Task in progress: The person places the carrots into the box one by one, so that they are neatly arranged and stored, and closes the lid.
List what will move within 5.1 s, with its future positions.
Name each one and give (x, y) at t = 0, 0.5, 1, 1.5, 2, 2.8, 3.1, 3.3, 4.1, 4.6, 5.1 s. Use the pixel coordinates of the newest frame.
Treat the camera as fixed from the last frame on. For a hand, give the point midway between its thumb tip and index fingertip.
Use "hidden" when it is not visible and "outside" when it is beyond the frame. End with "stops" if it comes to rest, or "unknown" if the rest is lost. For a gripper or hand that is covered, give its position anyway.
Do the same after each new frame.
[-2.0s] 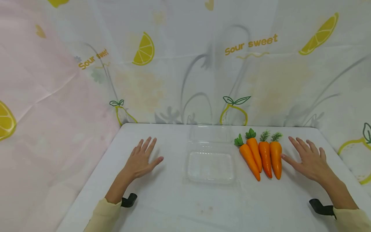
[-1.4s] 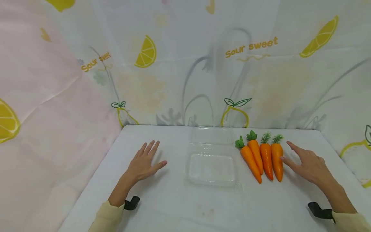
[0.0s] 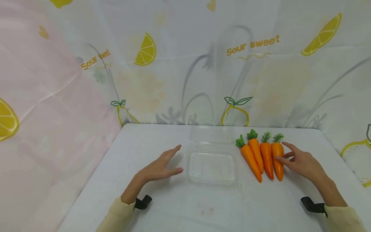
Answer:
orange carrot with feathery leaves: (278, 159) (278, 159) (278, 159) (278, 159) (279, 159) (277, 157) (274, 155) (271, 154) (254, 153) (240, 152) (226, 152)
right hand: (277, 153) (276, 153) (275, 153) (276, 154) (276, 153) (276, 151) (272, 150) (269, 149) (251, 148) (237, 148) (224, 149)

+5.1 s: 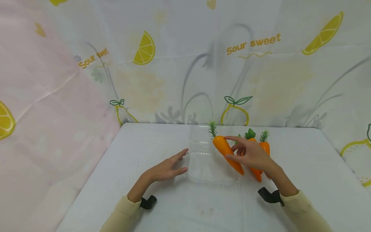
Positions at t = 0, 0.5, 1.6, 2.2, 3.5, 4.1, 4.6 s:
orange carrot with feathery leaves: (226, 152) (218, 156) (209, 169) (209, 173) (211, 175) stops
right hand: (223, 149) (214, 155) (204, 169) (203, 173) (211, 165) (225, 155) (236, 153)

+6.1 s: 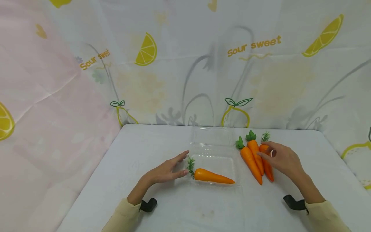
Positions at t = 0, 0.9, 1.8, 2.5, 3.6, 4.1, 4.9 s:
dark orange carrot with feathery leaves: (267, 161) (267, 160) (267, 160) (269, 160) (267, 155) (259, 153) (249, 153)
right hand: (258, 151) (262, 152) (264, 153) (265, 154) (262, 149) (255, 148) (243, 148)

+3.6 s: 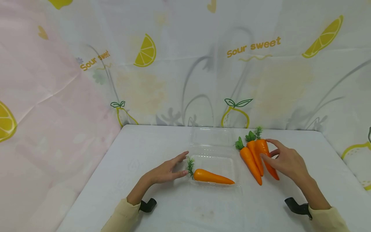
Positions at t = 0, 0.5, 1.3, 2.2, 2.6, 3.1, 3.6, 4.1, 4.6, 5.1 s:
dark orange carrot with feathery leaves: (265, 157) (258, 155) (247, 154) (234, 154) (228, 155) (223, 157) (217, 159) (215, 163) (213, 165) (212, 167)
right hand: (261, 149) (255, 148) (243, 148) (229, 150) (223, 150) (217, 153) (212, 157) (209, 162) (207, 164) (207, 167)

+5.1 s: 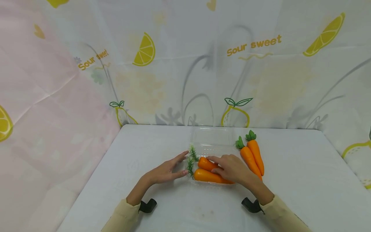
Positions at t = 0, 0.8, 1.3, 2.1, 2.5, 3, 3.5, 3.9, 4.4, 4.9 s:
right hand: (207, 167) (210, 164) (224, 153) (241, 148) (247, 149) (253, 148) stops

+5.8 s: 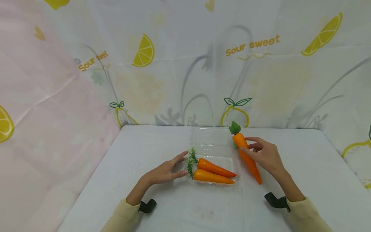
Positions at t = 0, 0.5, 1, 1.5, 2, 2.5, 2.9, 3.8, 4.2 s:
orange carrot with broad leaves: (245, 149) (236, 149) (226, 152) (219, 154) (217, 157) (215, 159) stops
right hand: (241, 145) (232, 146) (223, 148) (215, 151) (211, 156) (209, 159) (208, 160) (223, 153) (228, 153)

